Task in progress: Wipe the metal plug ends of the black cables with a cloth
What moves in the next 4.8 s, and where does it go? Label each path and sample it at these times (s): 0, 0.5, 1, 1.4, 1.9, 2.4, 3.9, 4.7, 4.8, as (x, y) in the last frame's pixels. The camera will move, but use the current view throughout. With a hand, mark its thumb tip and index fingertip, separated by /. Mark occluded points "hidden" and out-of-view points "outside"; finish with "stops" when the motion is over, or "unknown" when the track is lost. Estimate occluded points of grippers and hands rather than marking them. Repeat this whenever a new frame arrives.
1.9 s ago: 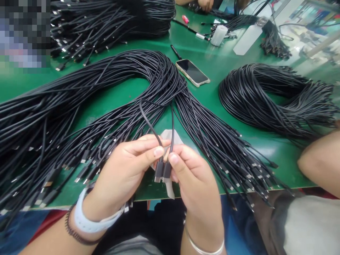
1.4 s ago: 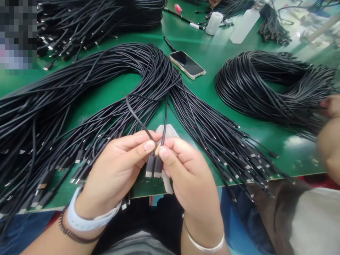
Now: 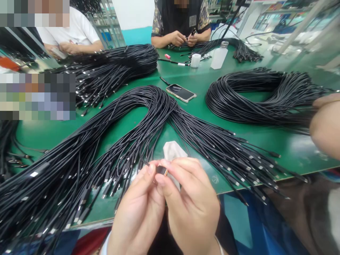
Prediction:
white wiping cloth: (173, 152) (173, 152) (173, 152) (173, 152) (173, 152) (173, 152) (171, 168) (174, 194) (155, 205)
black cable with metal plug: (157, 169) (157, 166) (155, 169) (154, 167) (153, 167) (152, 168) (140, 154) (127, 177) (127, 176)
left hand: (155, 170)/(157, 163) (159, 169)/(159, 161) (165, 168)/(164, 155) (165, 170)/(158, 160) unknown
right hand: (164, 174)/(159, 165) (171, 171)/(161, 160) (175, 170)/(162, 162) (167, 175)/(156, 165) (164, 171)/(153, 165) (165, 168)/(154, 161) (178, 158)/(175, 151) (179, 178)/(182, 178) (169, 190)/(167, 183)

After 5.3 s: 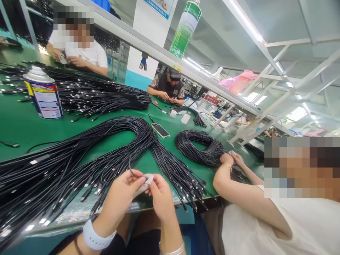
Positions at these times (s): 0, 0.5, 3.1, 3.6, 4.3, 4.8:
white wiping cloth: (146, 184) (142, 193) (147, 179) (146, 199) stops
black cable with metal plug: (136, 176) (139, 172) hidden (139, 177) (142, 177) (142, 180)
right hand: (149, 178)/(144, 180) (150, 177)/(145, 184) (146, 184)/(149, 189) (151, 180)/(153, 189) (151, 180)/(150, 190) (152, 178)/(154, 188)

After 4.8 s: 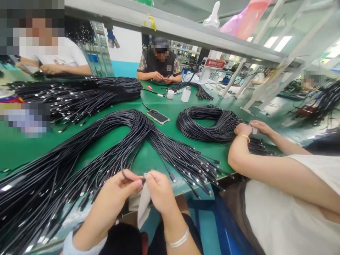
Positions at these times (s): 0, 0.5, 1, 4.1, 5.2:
white wiping cloth: (143, 202) (152, 196) (150, 196) (172, 231) (208, 228)
black cable with metal plug: (133, 180) (134, 178) (131, 173) (175, 188) (175, 188)
left hand: (144, 181)/(139, 182) (143, 182)/(139, 178) (140, 178)/(136, 172) unknown
right hand: (148, 173)/(152, 184) (163, 175)/(160, 185) (159, 175)/(157, 186) (184, 204)/(178, 216) (222, 196)/(217, 210)

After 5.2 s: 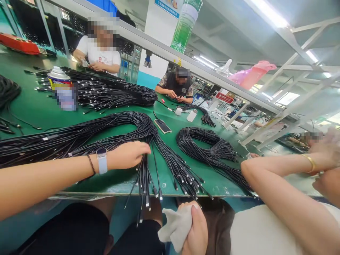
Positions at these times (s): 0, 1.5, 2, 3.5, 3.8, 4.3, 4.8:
white wiping cloth: (176, 227) (165, 226) (113, 230) (132, 180) (132, 178) (130, 178) (132, 176)
small bunch of black cables: (144, 177) (133, 176) (139, 174) hidden hidden hidden hidden
left hand: (143, 156)/(147, 153) (150, 155)/(143, 158) (149, 153)/(144, 158) (147, 150)/(148, 149) stops
right hand: (195, 204)/(188, 214) (186, 211)/(177, 226) (137, 198)/(132, 212) (147, 164)/(145, 163) (149, 158)/(145, 164) (150, 157)/(143, 159) (150, 156)/(145, 158)

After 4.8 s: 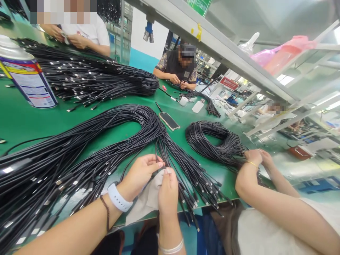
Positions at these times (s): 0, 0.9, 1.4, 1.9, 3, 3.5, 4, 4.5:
white wiping cloth: (149, 198) (160, 191) (190, 181) (167, 172) (161, 171) (159, 173) stops
black cable with metal plug: (161, 164) (162, 163) (158, 156) (158, 160) (156, 155) (153, 157) stops
left hand: (166, 163)/(164, 164) (166, 162)/(165, 162) (162, 156)/(161, 159) (163, 156)/(158, 162) (165, 157)/(156, 165) (164, 158)/(152, 166) stops
right hand: (168, 169)/(160, 169) (182, 179)/(178, 173) (209, 183)/(205, 169) (167, 171)/(172, 166) (164, 169)/(160, 161) (162, 169)/(155, 167) (158, 169)/(152, 168) (158, 168)/(151, 172)

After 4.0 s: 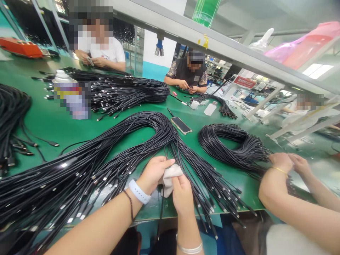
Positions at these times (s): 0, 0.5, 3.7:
white wiping cloth: (171, 176) (172, 176) (142, 149)
black cable with metal plug: (167, 159) (166, 160) (138, 202)
left hand: (176, 159)/(166, 166) (176, 159)/(165, 167) (125, 234)/(134, 238)
right hand: (172, 170)/(166, 169) (172, 169)/(165, 172) (141, 140)/(143, 145)

